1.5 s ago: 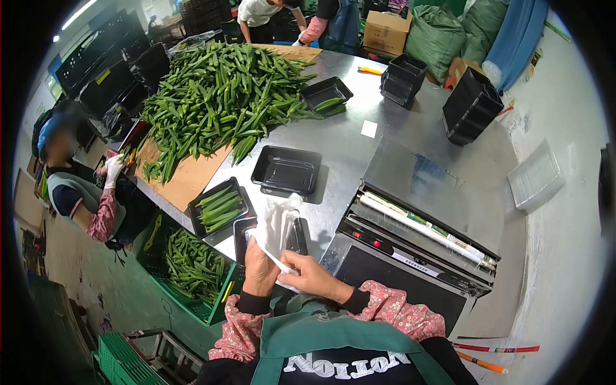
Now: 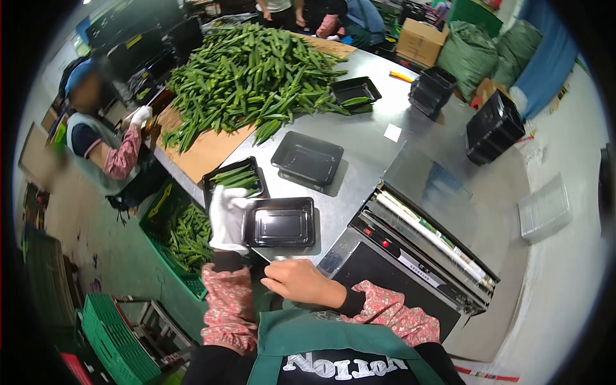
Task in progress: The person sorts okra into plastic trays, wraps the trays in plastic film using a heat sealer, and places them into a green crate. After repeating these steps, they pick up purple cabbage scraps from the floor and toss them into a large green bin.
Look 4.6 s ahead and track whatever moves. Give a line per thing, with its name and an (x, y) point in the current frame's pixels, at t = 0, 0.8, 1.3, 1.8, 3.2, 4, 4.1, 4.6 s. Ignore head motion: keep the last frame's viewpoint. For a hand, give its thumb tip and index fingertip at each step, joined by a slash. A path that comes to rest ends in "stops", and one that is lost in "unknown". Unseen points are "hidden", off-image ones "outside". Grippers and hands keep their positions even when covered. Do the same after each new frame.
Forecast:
black tray filled with okra: (234, 182) (234, 182) (234, 182) (240, 165) (467, 216) (469, 217) (469, 217) (462, 214)
black plastic tray: (279, 222) (294, 233) stops
black plastic tray: (307, 158) (307, 158) (315, 147) (321, 147) stops
left hand: (217, 186)/(236, 194) (257, 239)/(255, 231) (205, 199)/(203, 198) (207, 182)/(206, 172) (326, 170)/(331, 176) (387, 197)/(401, 195) (390, 198)/(406, 195) (379, 196)/(403, 203)
right hand: (267, 281)/(276, 278) (282, 186)/(288, 180) (309, 169)/(313, 160) (269, 157)/(277, 164) (491, 235)/(495, 235) (498, 267)/(502, 259) (498, 251)/(499, 247) (481, 239)/(488, 231)

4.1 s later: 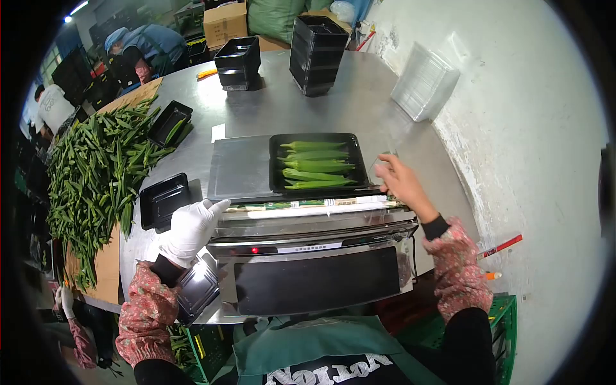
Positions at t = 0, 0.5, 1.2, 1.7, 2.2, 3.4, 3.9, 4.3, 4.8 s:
black tray filled with okra: (318, 163) (309, 165) (310, 163) (310, 163) (308, 167) (310, 289) (306, 295) (314, 326) (320, 335)
sheet of clear plastic film: hidden hidden (305, 209) (310, 144) (304, 167) (314, 286) (307, 293) (316, 324) (320, 334)
left hand: (215, 217)/(225, 203) (208, 221)/(233, 209) (229, 219)/(238, 209) (246, 90)/(250, 93) (283, 123)/(280, 140) (266, 263)/(282, 270) (239, 296)/(247, 302) (237, 322)/(246, 330) (274, 335)/(285, 337)
right hand: (377, 170)/(379, 163) (350, 171)/(355, 157) (377, 212)/(369, 203) (365, 110)/(361, 112) (334, 125)/(337, 148) (355, 265)/(348, 295) (372, 278)/(378, 292) (392, 303)/(397, 314) (349, 321)/(351, 317)

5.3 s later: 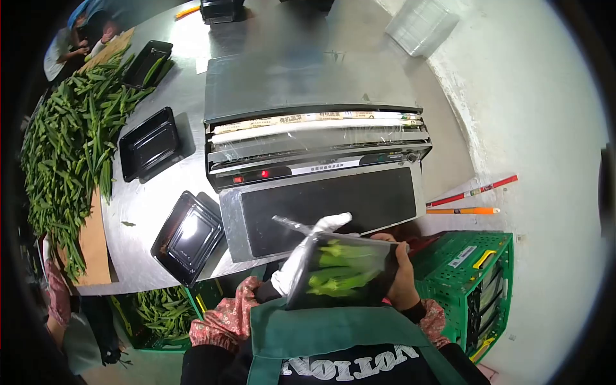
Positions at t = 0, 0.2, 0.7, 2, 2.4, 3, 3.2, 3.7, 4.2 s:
black tray filled with okra: (345, 269) (366, 262) (432, 283) (458, 296) hidden hidden hidden hidden hidden
black plastic tray: (187, 238) (187, 238) (187, 238) (187, 238) (187, 238) (188, 236) (174, 217) (183, 232) (168, 250)
sheet of clear plastic film: (341, 266) (361, 252) (440, 285) (463, 297) hidden hidden hidden hidden hidden
left hand: (332, 227)/(351, 227) (328, 222)/(331, 214) (455, 271)/(451, 236) (484, 277)/(488, 267) unknown
right hand: (406, 240)/(375, 239) (416, 249)/(385, 241) (469, 272)/(449, 267) (478, 304)/(465, 302) unknown

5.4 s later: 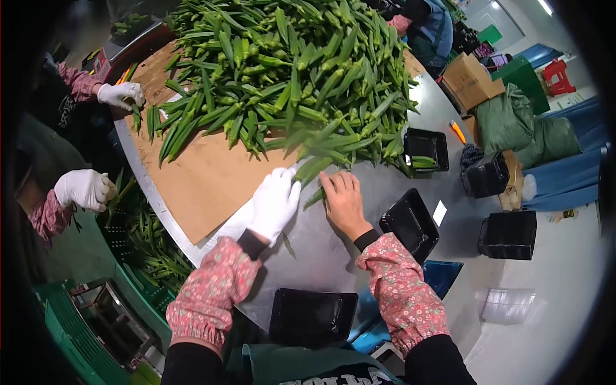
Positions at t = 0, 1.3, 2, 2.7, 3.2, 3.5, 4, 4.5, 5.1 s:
bunch of okra pods: (311, 173) (323, 276) (211, 313) (252, 255) (261, 231) (264, 221) (263, 225) (270, 228) (264, 237)
left hand: (298, 186)/(293, 175) (292, 274)/(296, 251) (209, 299)/(218, 271) (252, 248)/(263, 235) (268, 220)/(274, 211) (274, 212)/(278, 199) (264, 218)/(277, 201) (269, 221)/(279, 205) (262, 228)/(274, 214)
right hand: (330, 195)/(324, 179) (356, 241)/(345, 234) (226, 293)/(224, 275) (327, 189)/(334, 179) (308, 212)/(311, 212) (291, 230)/(299, 217) (346, 164)/(349, 155) (303, 225)/(305, 227) (323, 211)/(330, 200)

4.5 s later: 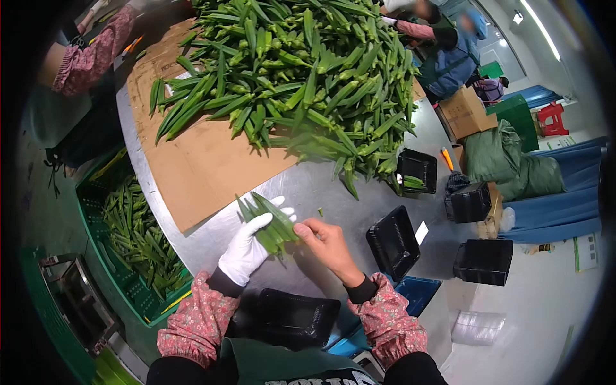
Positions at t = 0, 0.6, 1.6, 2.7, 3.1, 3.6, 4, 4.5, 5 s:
bunch of okra pods: (269, 225) (262, 232) (135, 323) (269, 282) (273, 285) (291, 328) (299, 321) stops
bunch of okra pods: hidden hidden hidden hidden hidden hidden hidden (373, 159) (313, 262)
left hand: (268, 218)/(278, 203) (261, 224)/(272, 211) (99, 318)/(105, 294) (258, 264)/(284, 256) (272, 275)/(288, 260) (288, 330)/(307, 330) (285, 337)/(294, 339) (284, 281)/(302, 284) (325, 265)/(315, 233)
right hand: (302, 226)/(302, 229) (320, 215)/(327, 206) (212, 328)/(210, 301) (362, 212)/(345, 214) (316, 279)/(301, 275) (305, 327)/(294, 317) (315, 315)/(311, 303) (375, 165)/(382, 158) (328, 256)/(328, 243)

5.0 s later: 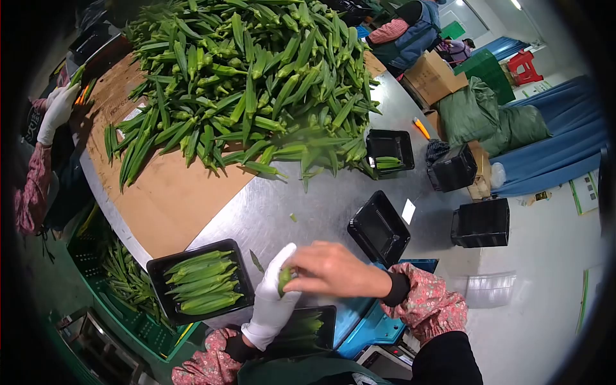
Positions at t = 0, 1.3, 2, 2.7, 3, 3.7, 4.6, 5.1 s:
bunch of okra pods: (285, 279) (254, 294) (265, 283) (270, 292) (263, 304) (293, 344) (269, 341) (287, 355)
green okra pod: hidden hidden hidden (352, 169) (338, 244) (320, 350) (327, 359) (388, 377)
left hand: (299, 279)/(283, 248) (259, 283)/(270, 253) (258, 276)/(272, 257) (269, 285)/(282, 265) (255, 292)/(274, 273) (275, 328)/(310, 327) (272, 350)/(278, 311) (289, 350)/(291, 336)
right hand: (296, 272)/(295, 258) (323, 229)/(307, 238) (354, 180)/(354, 168) (384, 163)/(387, 151) (380, 226)/(378, 205) (318, 323)/(304, 311) (323, 336)/(315, 307) (418, 348)/(414, 338)

